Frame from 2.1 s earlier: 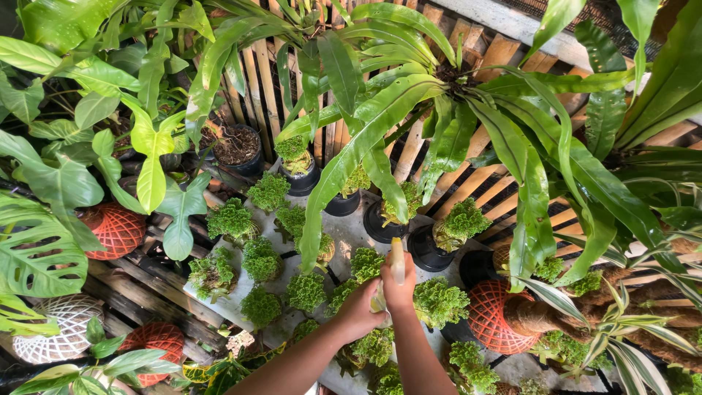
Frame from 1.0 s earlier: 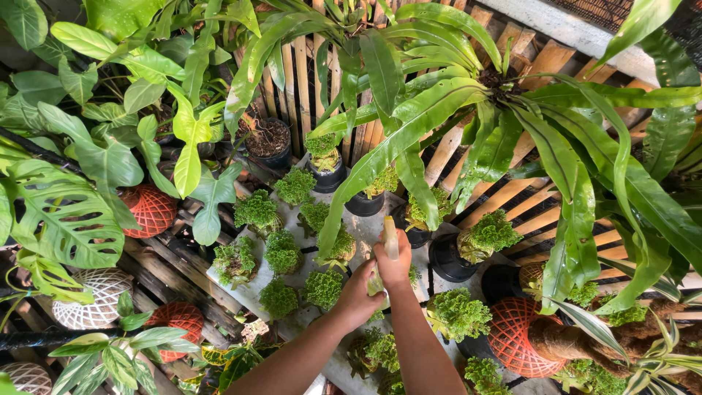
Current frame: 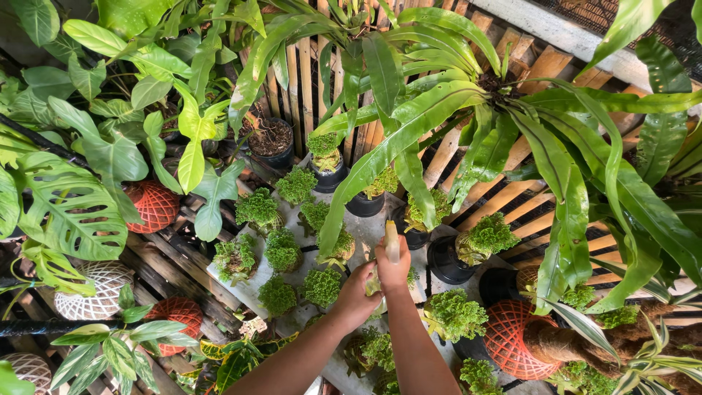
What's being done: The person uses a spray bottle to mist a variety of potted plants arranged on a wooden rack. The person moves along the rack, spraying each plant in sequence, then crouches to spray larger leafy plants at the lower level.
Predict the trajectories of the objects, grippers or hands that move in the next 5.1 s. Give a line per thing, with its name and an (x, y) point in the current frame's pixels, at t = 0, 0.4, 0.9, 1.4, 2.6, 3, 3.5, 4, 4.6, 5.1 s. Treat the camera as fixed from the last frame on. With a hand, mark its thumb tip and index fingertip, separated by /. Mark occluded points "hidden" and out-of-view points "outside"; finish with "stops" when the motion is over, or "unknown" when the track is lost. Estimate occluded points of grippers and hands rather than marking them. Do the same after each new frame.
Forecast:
clear spray bottle with yellow nozzle: (389, 257) (385, 256) (382, 259) (348, 248) (272, 256) (284, 248) (297, 222) (305, 237) (334, 214) (333, 215)
left hand: (383, 294)/(375, 260) (382, 295)/(374, 263) (378, 295)/(371, 264) (343, 275)/(333, 249) (281, 251)/(263, 236) (295, 241)/(277, 223) (312, 222)/(285, 194) (317, 237)/(282, 195) (332, 251)/(305, 208) (331, 243)/(317, 213)
right hand: (379, 246)/(384, 241) (376, 247)/(381, 243) (372, 250)/(376, 244) (335, 238)/(341, 225) (319, 224)/(328, 227) (366, 232)/(354, 222) (293, 235)/(316, 196) (291, 239)/(303, 209) (325, 198)/(330, 190) (318, 202)/(324, 198)

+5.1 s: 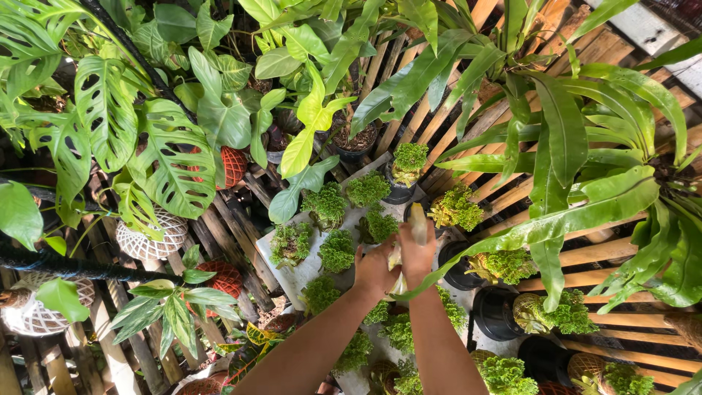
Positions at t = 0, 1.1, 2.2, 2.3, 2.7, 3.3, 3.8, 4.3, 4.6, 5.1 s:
clear spray bottle with yellow nozzle: (412, 241) (414, 241) (410, 242) (410, 242) (413, 243) (414, 246) (412, 247) (417, 254) (409, 257) (389, 271)
left hand: (400, 268)/(394, 232) (402, 271)/(392, 231) (399, 271)/(389, 233) (400, 272)/(390, 233) (400, 271)/(392, 233) (401, 275)/(393, 237) (402, 276)/(394, 240) (404, 281)/(396, 243) (398, 285)/(392, 250) (393, 299)/(378, 267)
right hand: (403, 224)/(409, 221) (405, 226)/(412, 222) (400, 228)/(405, 222) (400, 228)/(404, 223) (403, 227)/(409, 223) (404, 232)/(410, 226) (401, 234)/(406, 228) (411, 236)/(416, 230) (399, 245)/(405, 236) (381, 260)/(386, 248)

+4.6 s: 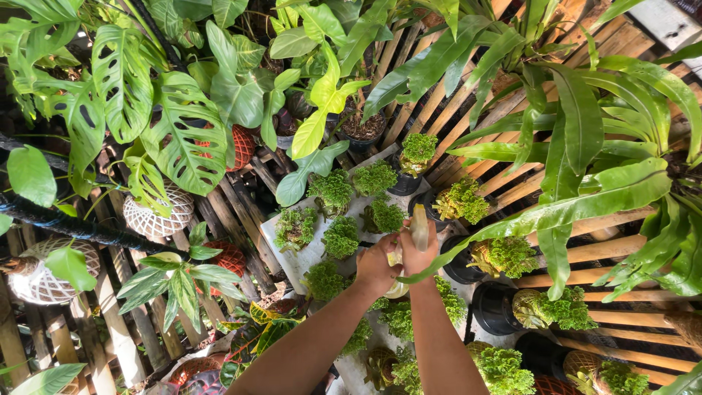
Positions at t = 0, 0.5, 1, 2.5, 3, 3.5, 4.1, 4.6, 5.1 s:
clear spray bottle with yellow nozzle: (414, 244) (393, 258) (382, 263) (384, 264) (389, 264) (384, 264) (381, 265) (383, 264) (388, 281)
left hand: (401, 271)/(396, 236) (395, 284)/(382, 253) (381, 295)/(370, 264) (378, 294)/(367, 259) (381, 294)/(370, 259) (376, 293)/(367, 261) (376, 292)/(359, 258) (376, 291)/(359, 257) (378, 305)/(364, 271)
right hand: (404, 232)/(411, 223) (385, 246)/(391, 235) (371, 252)/(378, 246) (375, 252)/(380, 244) (382, 249)/(388, 243) (374, 251)/(379, 243) (371, 254)/(377, 243) (374, 252)/(380, 240) (378, 267)/(387, 258)

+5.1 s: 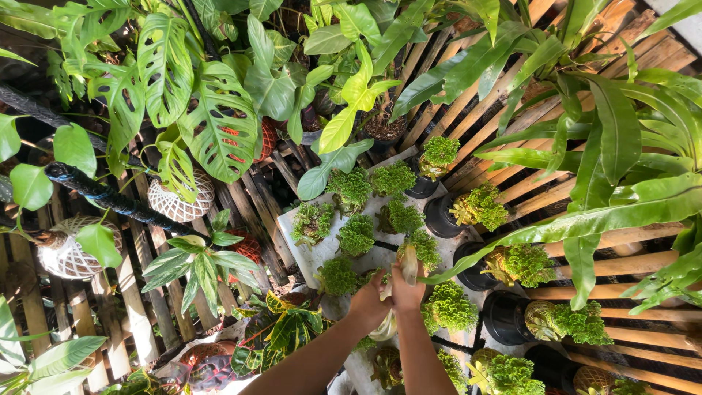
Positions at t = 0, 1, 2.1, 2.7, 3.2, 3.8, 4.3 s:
clear spray bottle with yellow nozzle: (404, 280) (394, 285) (409, 322) (420, 328) (418, 321) (428, 323) (429, 330)
left hand: (392, 303)/(380, 268) (383, 306)/(374, 274) (398, 347)/(396, 306) (406, 351)/(408, 310) (407, 345)/(407, 305) (416, 351)/(418, 308) (418, 356)/(414, 316)
right hand: (395, 266)/(403, 258) (386, 272)/(393, 266) (399, 315)/(407, 301) (411, 311)/(417, 305) (409, 307)/(415, 301) (418, 310)/(426, 299) (419, 319)/(425, 307)

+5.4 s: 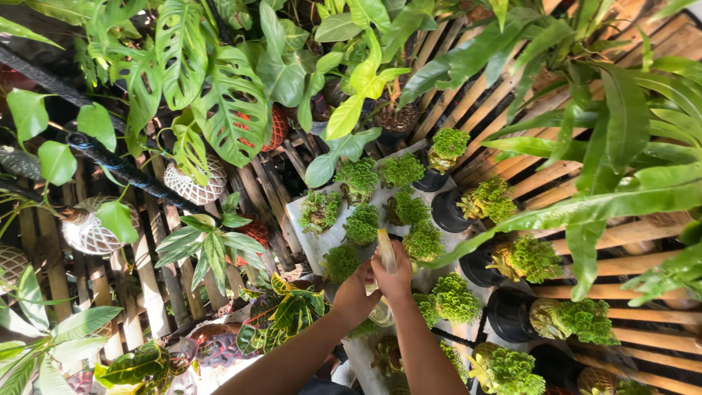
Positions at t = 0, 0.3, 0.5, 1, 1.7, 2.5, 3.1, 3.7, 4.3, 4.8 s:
clear spray bottle with yellow nozzle: (386, 264) (372, 252) (368, 250) (370, 250) (373, 249) (372, 249) (377, 254) (358, 269) (349, 286) (360, 286)
left hand: (380, 294)/(371, 259) (372, 282)/(361, 254) (368, 280)/(359, 254) (369, 283)/(356, 254) (370, 286)/(357, 250) (369, 284)/(356, 251) (376, 290)/(364, 254) (368, 301)/(354, 278) (363, 314)/(350, 292) (367, 323)/(353, 300)
right hand: (375, 256)/(380, 246) (361, 245)/(365, 236) (357, 241)/(362, 235) (358, 241)/(364, 233) (361, 242)/(364, 231) (360, 241)/(364, 228) (367, 244)/(371, 236) (346, 265)/(349, 252) (339, 281)/(338, 269) (348, 282)/(350, 275)

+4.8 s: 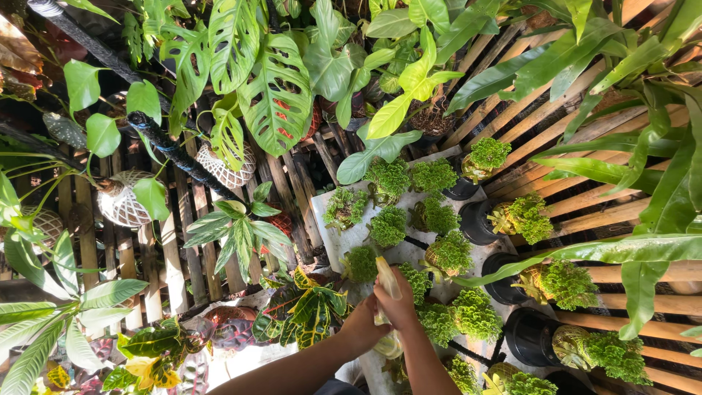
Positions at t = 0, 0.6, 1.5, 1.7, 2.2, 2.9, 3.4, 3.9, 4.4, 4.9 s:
clear spray bottle with yellow nozzle: (387, 292) (387, 299) (405, 317) (406, 315) (403, 316) (401, 313) (408, 303) (407, 310) (413, 340) (396, 379)
left hand: (391, 331)/(379, 305) (395, 338)/(377, 303) (402, 362)/(390, 313) (405, 360)/(392, 309) (406, 366)/(386, 311) (407, 363)/(387, 309) (410, 350)/(393, 298) (415, 360)/(392, 306) (404, 390)/(395, 337) outside/(379, 374)
right hand: (375, 286)/(378, 279) (375, 292)/(377, 280) (393, 303)/(400, 288) (395, 302)/(401, 288) (392, 303)/(400, 288) (389, 300)/(395, 291) (398, 289)/(404, 278) (395, 299)/(400, 288) (400, 327)/(407, 316) (384, 368)/(390, 352)

